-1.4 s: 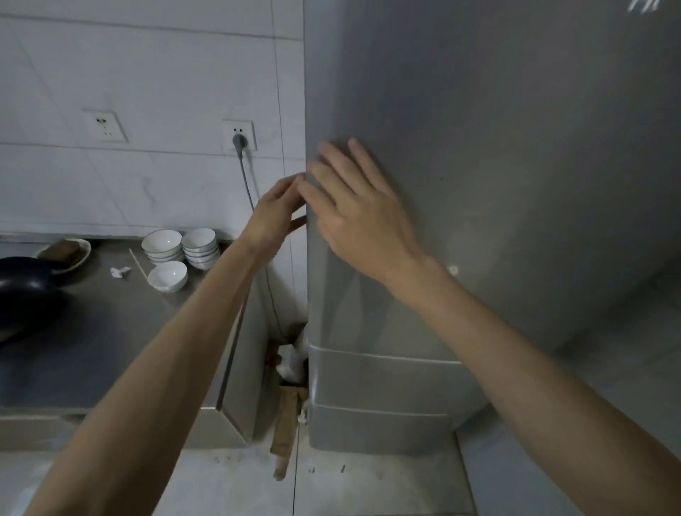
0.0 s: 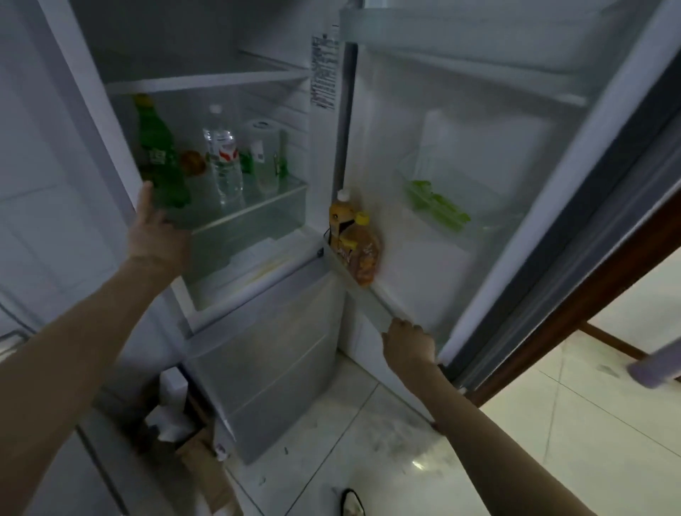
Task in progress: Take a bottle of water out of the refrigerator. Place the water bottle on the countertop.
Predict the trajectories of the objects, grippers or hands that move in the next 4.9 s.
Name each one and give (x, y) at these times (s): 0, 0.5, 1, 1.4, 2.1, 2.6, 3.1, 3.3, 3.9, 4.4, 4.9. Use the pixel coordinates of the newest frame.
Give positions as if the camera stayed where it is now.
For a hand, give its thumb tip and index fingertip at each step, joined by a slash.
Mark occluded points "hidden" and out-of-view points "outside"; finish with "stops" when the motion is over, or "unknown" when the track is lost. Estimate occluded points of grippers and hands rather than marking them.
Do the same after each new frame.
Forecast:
grey refrigerator door: (484, 170) (489, 166) (455, 167) stops
clear water bottle with white cap: (222, 156) (222, 156) (222, 156) (222, 146) (198, 167) outside outside hidden hidden hidden hidden
right hand: (396, 332)/(402, 329) (449, 319)/(451, 309) (347, 286)/(344, 281) (305, 245)/(301, 238) (280, 257)/(283, 248) (315, 421)/(320, 420) outside outside unknown

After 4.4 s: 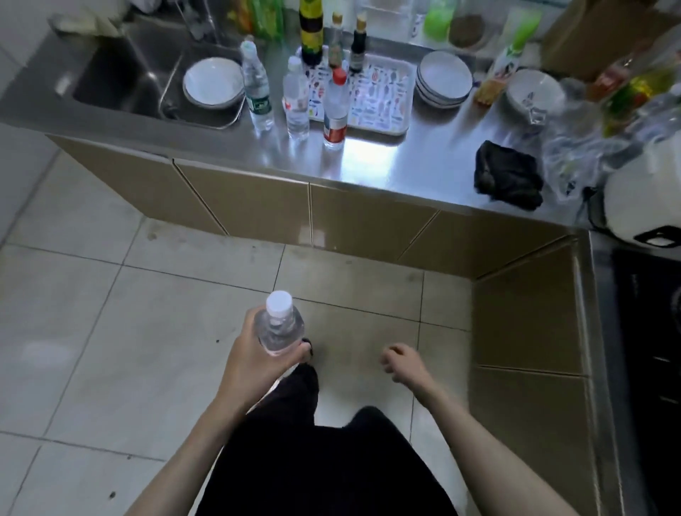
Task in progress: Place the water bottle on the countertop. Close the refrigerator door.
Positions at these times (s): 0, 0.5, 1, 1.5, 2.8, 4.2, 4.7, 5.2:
clear water bottle with white cap: (279, 325) (342, 140) (370, 129) (371, 137) hidden hidden hidden hidden
left hand: (309, 350)/(282, 315) (358, 152)/(342, 123) (389, 135)/(374, 114) (374, 150)/(363, 152) (476, 413)/(464, 402) unknown
right hand: (387, 357)/(379, 360) (425, 303)/(425, 303) (427, 185)/(422, 190) (425, 196)/(426, 197) outside outside unknown

